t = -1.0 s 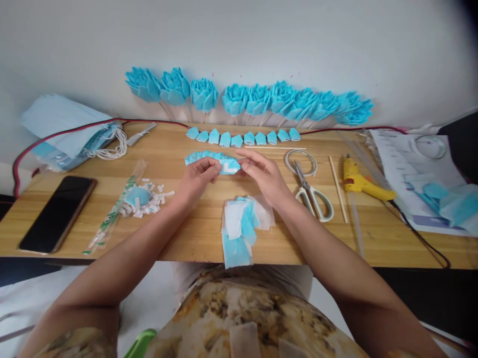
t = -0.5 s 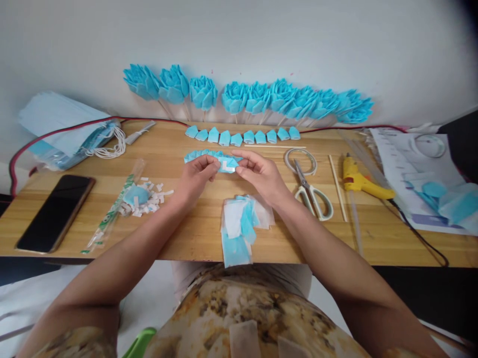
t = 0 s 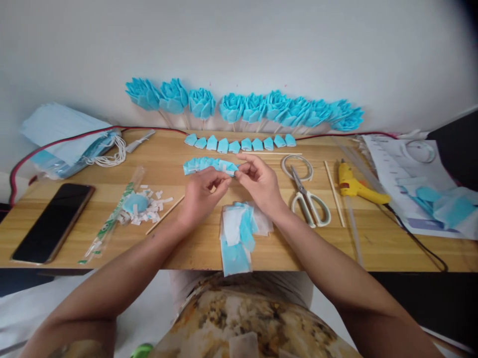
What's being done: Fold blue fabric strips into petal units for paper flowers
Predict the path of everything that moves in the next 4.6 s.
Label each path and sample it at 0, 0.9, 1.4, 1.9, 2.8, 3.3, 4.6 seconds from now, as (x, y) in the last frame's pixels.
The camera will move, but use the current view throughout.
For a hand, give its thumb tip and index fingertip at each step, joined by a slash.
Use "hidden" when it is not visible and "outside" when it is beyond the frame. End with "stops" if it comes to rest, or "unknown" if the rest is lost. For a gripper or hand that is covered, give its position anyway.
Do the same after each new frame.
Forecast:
left hand: (228, 180)/(229, 184) (226, 177)/(226, 180) (225, 178)/(226, 181) (226, 178)/(226, 182) (224, 179)/(224, 183) (223, 171)/(220, 170) (227, 177)/(219, 183)

